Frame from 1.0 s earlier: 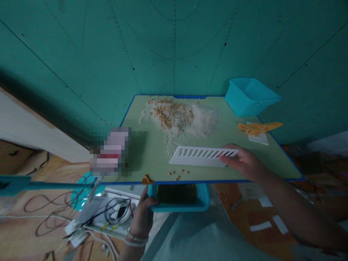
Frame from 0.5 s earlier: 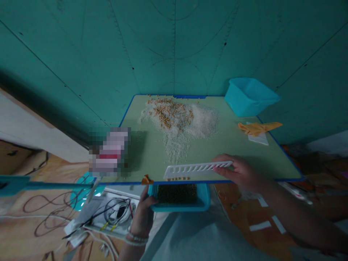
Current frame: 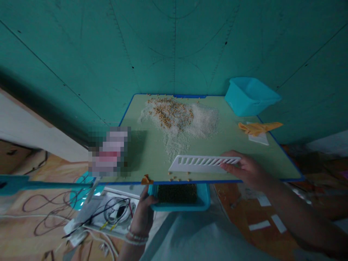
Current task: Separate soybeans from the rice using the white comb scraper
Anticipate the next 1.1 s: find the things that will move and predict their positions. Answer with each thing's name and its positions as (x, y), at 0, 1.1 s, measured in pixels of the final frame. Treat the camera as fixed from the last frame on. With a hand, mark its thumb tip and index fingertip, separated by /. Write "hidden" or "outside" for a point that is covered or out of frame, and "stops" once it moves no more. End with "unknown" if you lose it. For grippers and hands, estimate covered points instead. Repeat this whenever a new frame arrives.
white comb scraper: (202, 165) (200, 173)

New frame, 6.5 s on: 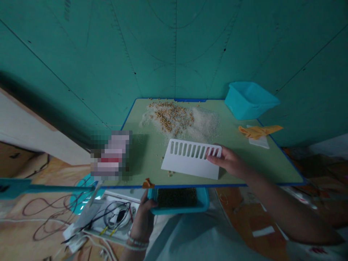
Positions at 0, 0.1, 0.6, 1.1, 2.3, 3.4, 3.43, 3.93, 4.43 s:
white comb scraper: (192, 159) (191, 160) (191, 168) (181, 153) (194, 157) (176, 128) (175, 130) (178, 152) (179, 160)
right hand: (206, 158)/(206, 156) (206, 159)/(205, 158) (206, 166)/(208, 165) (195, 153)/(195, 149) (206, 157)/(205, 155) (188, 128)/(187, 127) (188, 130)/(187, 128) (192, 151)/(191, 151) (194, 159)/(193, 159)

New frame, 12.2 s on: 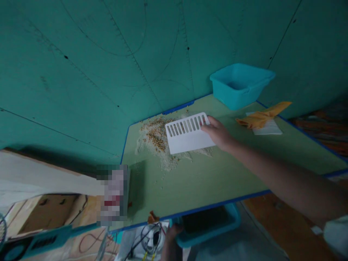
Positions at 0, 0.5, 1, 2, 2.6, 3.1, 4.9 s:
white comb scraper: (190, 133) (188, 136) (188, 137) (188, 141) (184, 151) (179, 162) (201, 174)
teal tub with dark beans: hidden hidden (203, 223) (204, 223) (204, 223) (203, 222) (218, 221)
right hand: (201, 127)/(201, 126) (200, 130)/(198, 128) (199, 130)/(198, 129) (198, 131)/(197, 131) (195, 138)/(193, 137) (190, 149)/(188, 149) (217, 168)/(217, 165)

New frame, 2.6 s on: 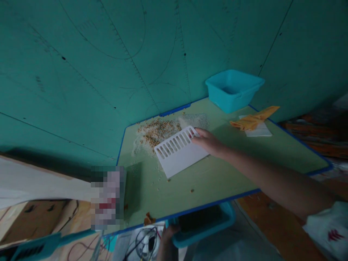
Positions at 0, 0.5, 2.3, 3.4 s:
white comb scraper: (181, 152) (176, 164) (197, 175) (193, 186)
teal tub with dark beans: (201, 224) (200, 223) (214, 221) hidden
left hand: (176, 224)/(181, 229) (175, 224)/(178, 229) (190, 223)/(192, 209) unknown
right hand: (191, 139)/(189, 139) (186, 151)/(185, 150) (212, 168)/(213, 166) (210, 177)/(211, 176)

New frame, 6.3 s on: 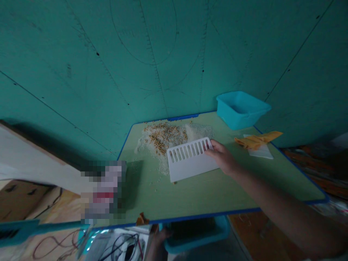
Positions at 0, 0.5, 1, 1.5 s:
white comb scraper: (192, 159) (187, 186) (189, 200) (191, 203)
teal tub with dark beans: (195, 234) (189, 233) (199, 241) (198, 238)
left hand: (169, 233)/(169, 214) (163, 234)/(164, 218) (171, 241)/(177, 223) (171, 237)/(176, 227)
right hand: (204, 152)/(202, 149) (198, 174)/(197, 172) (198, 187)/(197, 184) (201, 196)/(198, 192)

